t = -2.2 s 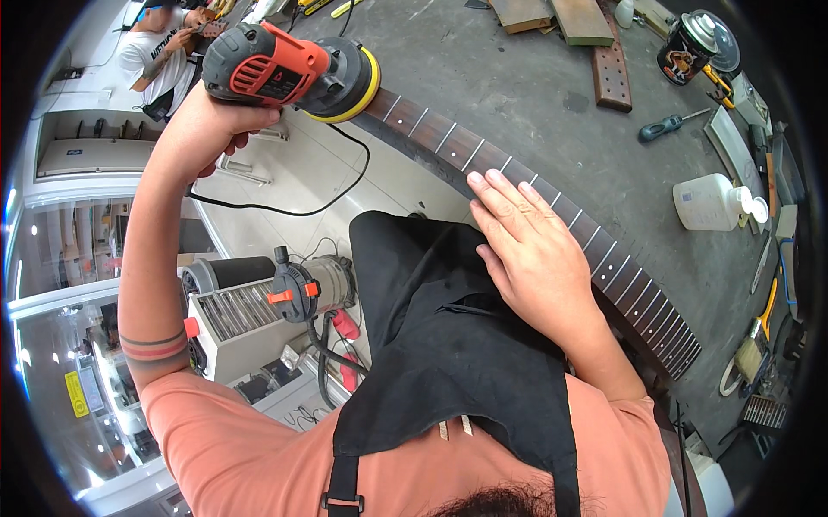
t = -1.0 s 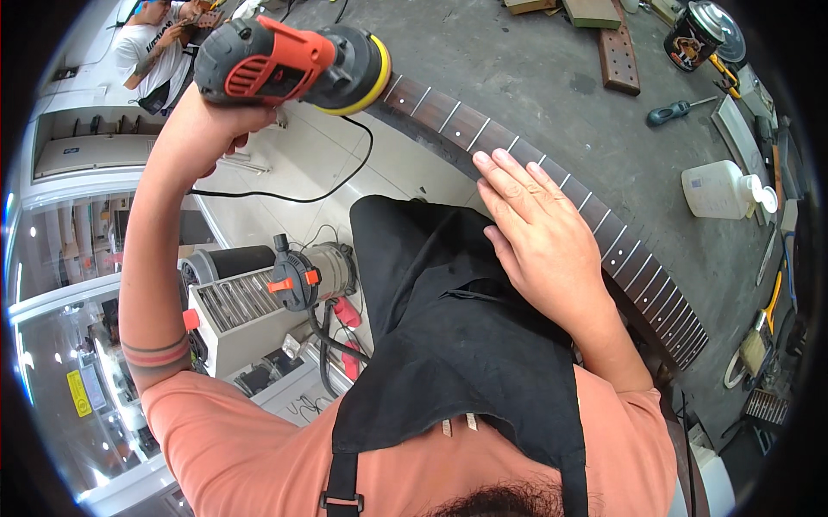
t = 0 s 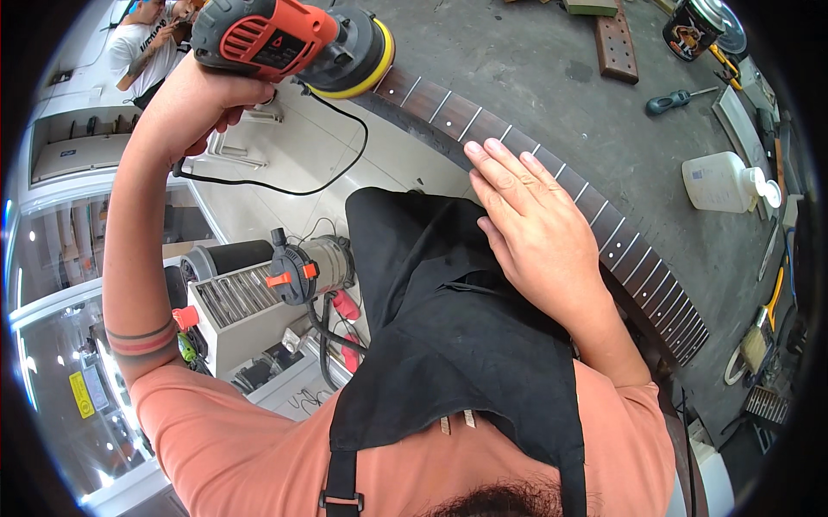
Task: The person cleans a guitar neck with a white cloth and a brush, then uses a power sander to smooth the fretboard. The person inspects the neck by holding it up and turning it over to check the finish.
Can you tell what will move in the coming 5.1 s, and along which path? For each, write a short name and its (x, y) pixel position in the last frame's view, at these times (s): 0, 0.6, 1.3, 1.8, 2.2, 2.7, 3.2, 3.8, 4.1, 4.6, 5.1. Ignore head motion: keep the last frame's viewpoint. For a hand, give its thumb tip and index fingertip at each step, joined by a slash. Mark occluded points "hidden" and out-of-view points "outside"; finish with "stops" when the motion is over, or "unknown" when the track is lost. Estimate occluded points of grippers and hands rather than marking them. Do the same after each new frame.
red and black power sander: (292, 41) (284, 62) (296, 80) (306, 57) (316, 41) (306, 69) (299, 76) (317, 79) (329, 69) (324, 54) (332, 55)
guitar neck with dark fretboard: (502, 134) (500, 134) (506, 139) (509, 138) stops
left hand: (266, 93)/(261, 87) (260, 116)/(254, 106) (270, 138)/(263, 123) (279, 114)/(267, 110) (283, 97)/(270, 94) (275, 130)/(270, 120) (278, 138)/(268, 127) (295, 141)/(279, 132) (299, 124)/(284, 114) (300, 112)/(281, 107) (298, 109)/(283, 101)

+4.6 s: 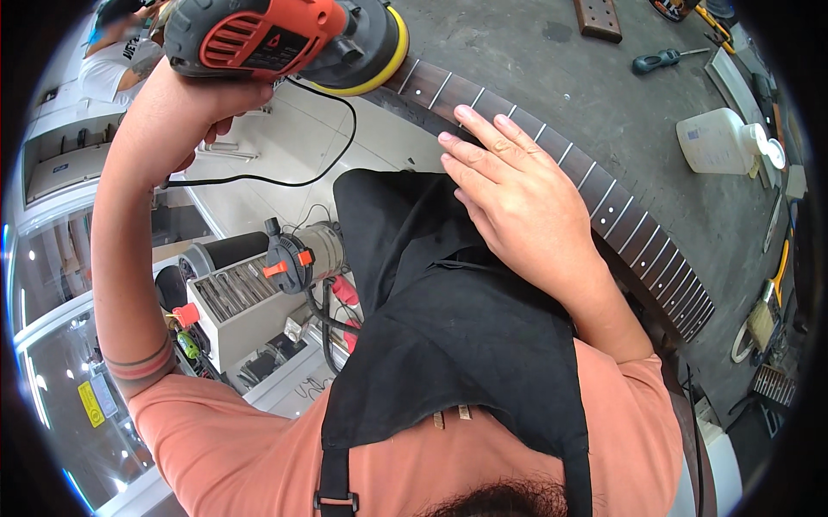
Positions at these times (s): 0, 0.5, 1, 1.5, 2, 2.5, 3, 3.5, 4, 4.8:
red and black power sander: (285, 36) (293, 36) (295, 52) (313, 53) (317, 47) (308, 68) (309, 94) (328, 98) (330, 82) (348, 44)
guitar neck with dark fretboard: (494, 109) (489, 108) (489, 108) (492, 111) (491, 111) (490, 112) (489, 113) (499, 119) (503, 124) (511, 128)
left hand: (264, 95)/(247, 93) (262, 93)/(250, 87) (271, 112)/(258, 99) (289, 109)/(275, 92) (288, 108)/(275, 97) (283, 126)/(268, 115) (286, 148)/(273, 116) (296, 160)/(295, 104) (302, 146)/(290, 118) (298, 115)/(291, 98)
right hand: (470, 187)/(457, 160) (471, 189)/(455, 158) (470, 189)/(458, 169) (471, 197)/(458, 179) (469, 195)/(463, 184) unknown

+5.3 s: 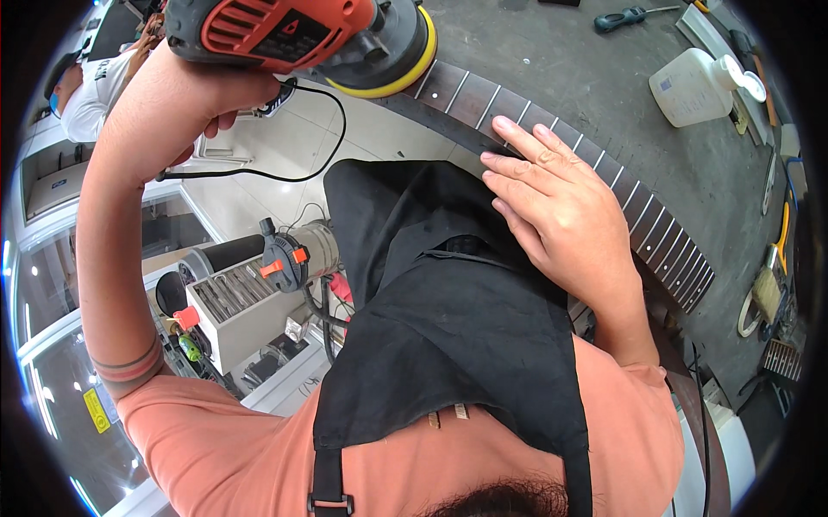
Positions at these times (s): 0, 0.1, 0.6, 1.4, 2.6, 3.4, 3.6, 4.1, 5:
red and black power sander: (303, 28) (303, 36) (295, 50) (300, 82) (327, 42) (326, 47) (297, 55) (325, 79) (342, 41)
guitar neck with dark fretboard: (468, 96) (469, 96) (468, 97) (473, 100) (482, 104) (488, 104) (474, 106) (501, 114) (506, 116)
left hand: (270, 92)/(252, 93) (266, 93)/(249, 95) (262, 110)/(255, 99) (268, 135)/(265, 87) (286, 102)/(279, 82) (273, 109)/(273, 90) (262, 127)/(269, 94) (277, 153)/(285, 93) (285, 118)/(303, 35)
right hand: (507, 200)/(503, 185) (506, 200)/(502, 184) (507, 198)/(503, 182) (509, 198)/(502, 181) (504, 197)/(503, 182) (503, 198)/(501, 180) (503, 201)/(499, 185) (523, 196)/(512, 181) (525, 190)/(517, 176)

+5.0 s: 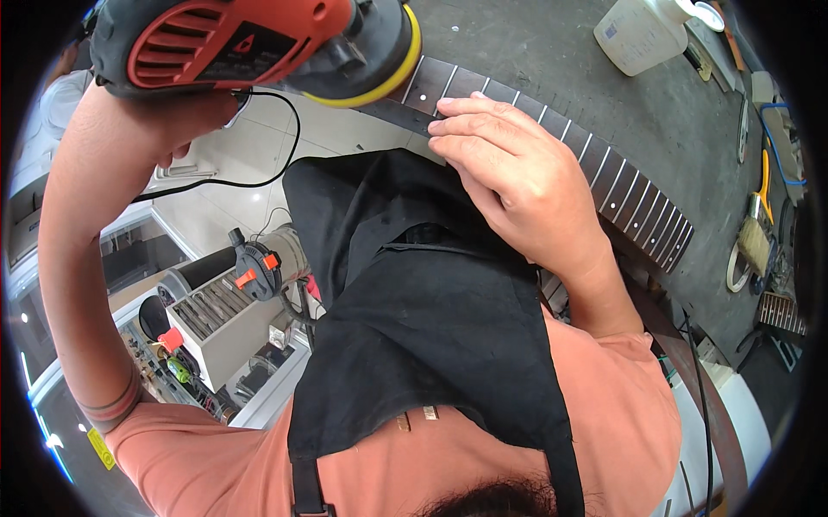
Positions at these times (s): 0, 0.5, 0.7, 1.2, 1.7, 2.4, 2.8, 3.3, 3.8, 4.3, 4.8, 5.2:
red and black power sander: (259, 41) (249, 42) (263, 42) (266, 25) (267, 32) (289, 29) (295, 24) (267, 71) (270, 82) (297, 66) (313, 21) hidden
guitar neck with dark fretboard: (432, 85) (429, 87) (437, 86) (430, 82) (430, 83) (448, 89) (443, 86) (444, 86) (446, 87) (470, 96) (468, 99) (479, 104)
left hand: (212, 127)/(222, 44) (209, 106)/(228, 5) (201, 113)/(213, 36) (214, 99)/(200, 104) (218, 109)/(205, 111) (224, 103)/(211, 104) (229, 103)/(215, 98) (216, 149)/(223, 89) (226, 167)/(223, 106) (233, 147)/(240, 75) (237, 126)/(244, 55) unknown
right hand: (464, 161)/(451, 146) (538, 170)/(556, 101) (618, 233)/(691, 189) (622, 235)/(689, 210) stops

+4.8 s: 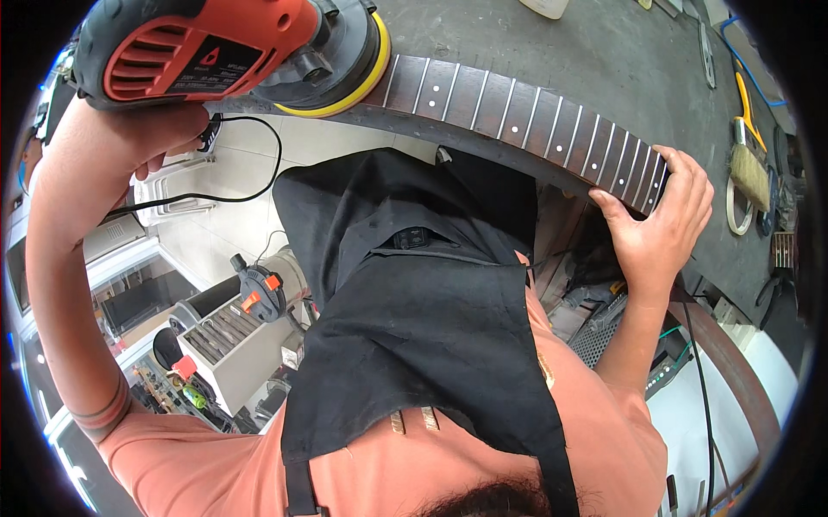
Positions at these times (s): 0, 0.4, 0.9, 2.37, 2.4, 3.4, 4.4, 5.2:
red and black power sander: (235, 47) hidden hidden (260, 103) (255, 104) (131, 153) (139, 121) (226, 179)
guitar neck with dark fretboard: (404, 84) (414, 86) (429, 88) (454, 95) (454, 94) (376, 87) (338, 88) (345, 76)
right hand: (591, 187)/(664, 146) (590, 186)/(663, 146) (589, 185)/(662, 146) (589, 186)/(661, 147) (589, 185)/(661, 146) (615, 213)/(659, 156) (593, 242)/(569, 189) (522, 213)/(530, 127)

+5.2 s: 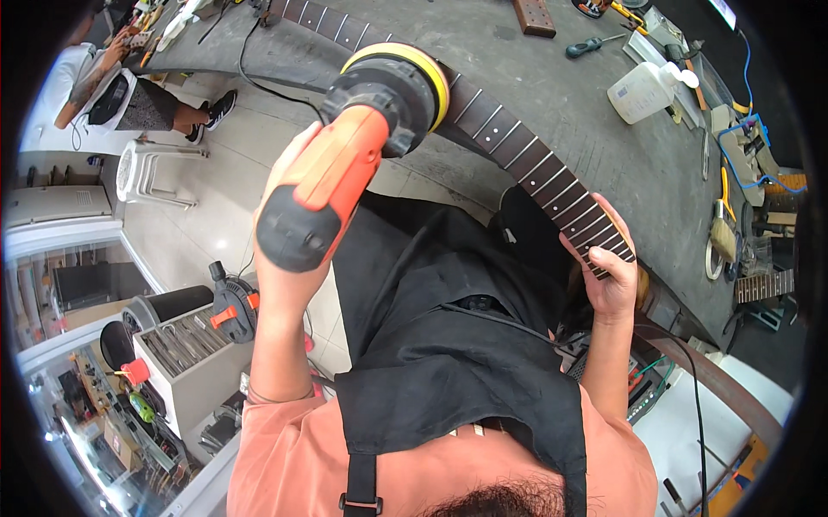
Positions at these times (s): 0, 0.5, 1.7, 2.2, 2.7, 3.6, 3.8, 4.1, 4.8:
red and black power sander: (347, 153) (376, 157) (380, 111) (414, 146) (419, 142) (394, 172) (420, 201) (422, 198) (425, 170)
guitar neck with dark fretboard: (463, 109) (480, 124) (476, 123) (506, 150) (503, 149) (497, 133) (522, 157) stops
left hand: (348, 197)/(333, 140) (374, 200)/(360, 156) (369, 183)/(372, 117) (389, 202)/(390, 161) (393, 200)/(405, 134) (388, 224)/(374, 164) (407, 240)/(396, 173) (400, 245)/(393, 167) (412, 230)/(416, 179)

